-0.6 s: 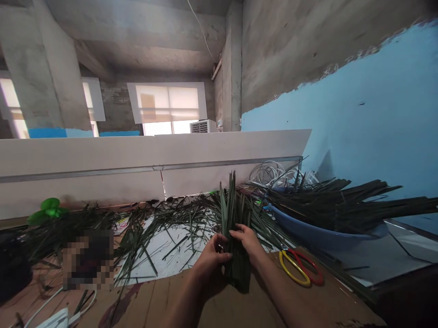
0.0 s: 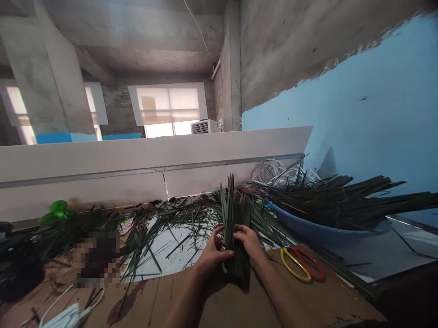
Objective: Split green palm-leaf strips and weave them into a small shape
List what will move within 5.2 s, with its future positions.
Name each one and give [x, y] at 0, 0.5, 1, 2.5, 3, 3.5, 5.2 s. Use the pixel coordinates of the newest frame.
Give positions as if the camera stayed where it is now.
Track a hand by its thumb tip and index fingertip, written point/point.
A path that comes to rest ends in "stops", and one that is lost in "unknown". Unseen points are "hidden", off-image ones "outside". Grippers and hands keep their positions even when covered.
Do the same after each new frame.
bundle of green palm leaves: [235, 235] [235, 237] [235, 239] [244, 228] [250, 231] stops
long green palm leaf: hidden hidden hidden [201, 203] [203, 207] [206, 211] hidden
left hand: [234, 253]/[226, 232] [228, 244]/[227, 241] [230, 248]/[228, 240] [214, 229]/[213, 225] unknown
right hand: [233, 234]/[233, 228] [236, 233]/[236, 227] [229, 234]/[231, 236] [250, 231]/[248, 226] [219, 240]/[218, 239] [230, 240]/[229, 239] [214, 242]/[216, 246]

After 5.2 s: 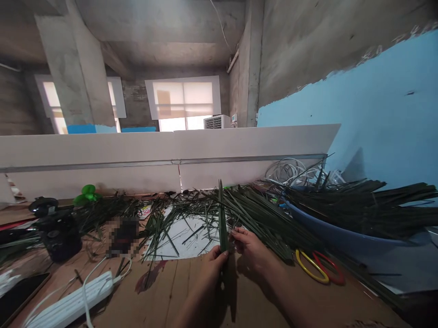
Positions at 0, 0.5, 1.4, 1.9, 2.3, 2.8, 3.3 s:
long green palm leaf: hidden [218, 233] [226, 239] [237, 246] [235, 250] [236, 253] [229, 258]
right hand: [231, 232]/[232, 236] [230, 237]/[233, 241] [225, 254]/[227, 256] [235, 260]/[236, 269] [236, 260]/[235, 265] [237, 259]/[236, 261] [236, 267]/[237, 266]

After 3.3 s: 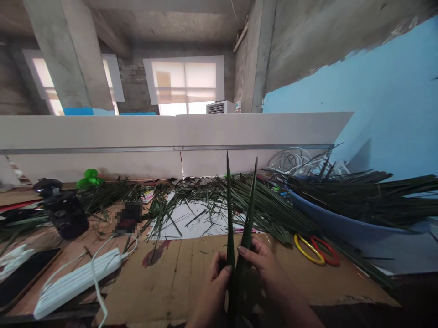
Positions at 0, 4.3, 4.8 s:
long green palm leaf: [231, 239] [252, 265] [240, 265]
narrow green palm leaf: [248, 219] [270, 208] [270, 208]
right hand: [237, 247]/[238, 247] [304, 201]/[303, 205] [269, 258]/[258, 247]

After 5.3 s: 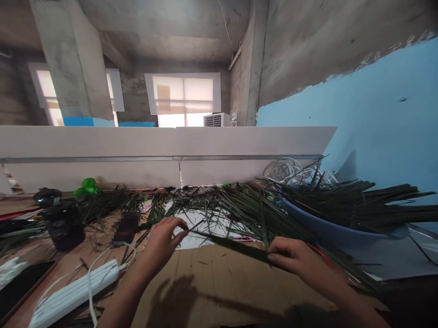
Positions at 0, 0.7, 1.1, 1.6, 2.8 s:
long green palm leaf: [243, 249] [241, 253] [238, 262] [244, 263] [243, 267]
left hand: [187, 232]/[187, 233] [239, 286]/[234, 294] [239, 292]/[233, 307] [243, 293]/[239, 306] [238, 303]/[240, 318]
right hand: [266, 254]/[271, 262] [242, 225]/[246, 229] [237, 279]/[240, 284] [238, 292]/[244, 297] [239, 288]/[241, 286]

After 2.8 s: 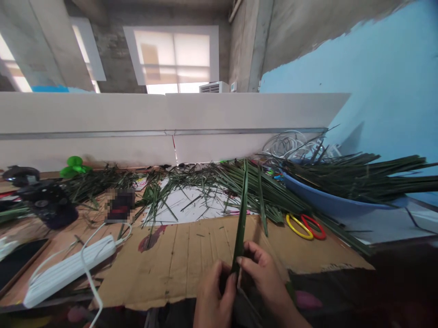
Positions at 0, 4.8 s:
long green palm leaf: [240, 239] [229, 256]
left hand: [234, 271]/[235, 283] [231, 286]/[230, 288]
right hand: [235, 259]/[237, 256] [230, 272]/[230, 271]

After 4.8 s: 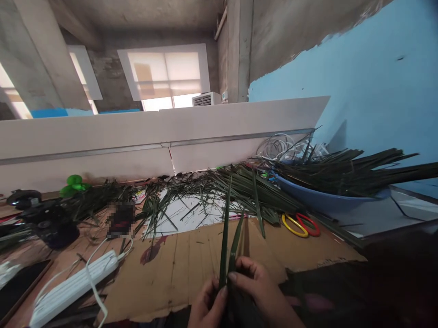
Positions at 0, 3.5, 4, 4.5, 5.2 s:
long green palm leaf: [227, 260] [239, 243] [223, 240] [208, 237] [207, 239]
small pink craft knife: [236, 217] [236, 217] [236, 217] [236, 217] [238, 205]
left hand: [229, 288]/[230, 292] [251, 240]/[246, 236] unknown

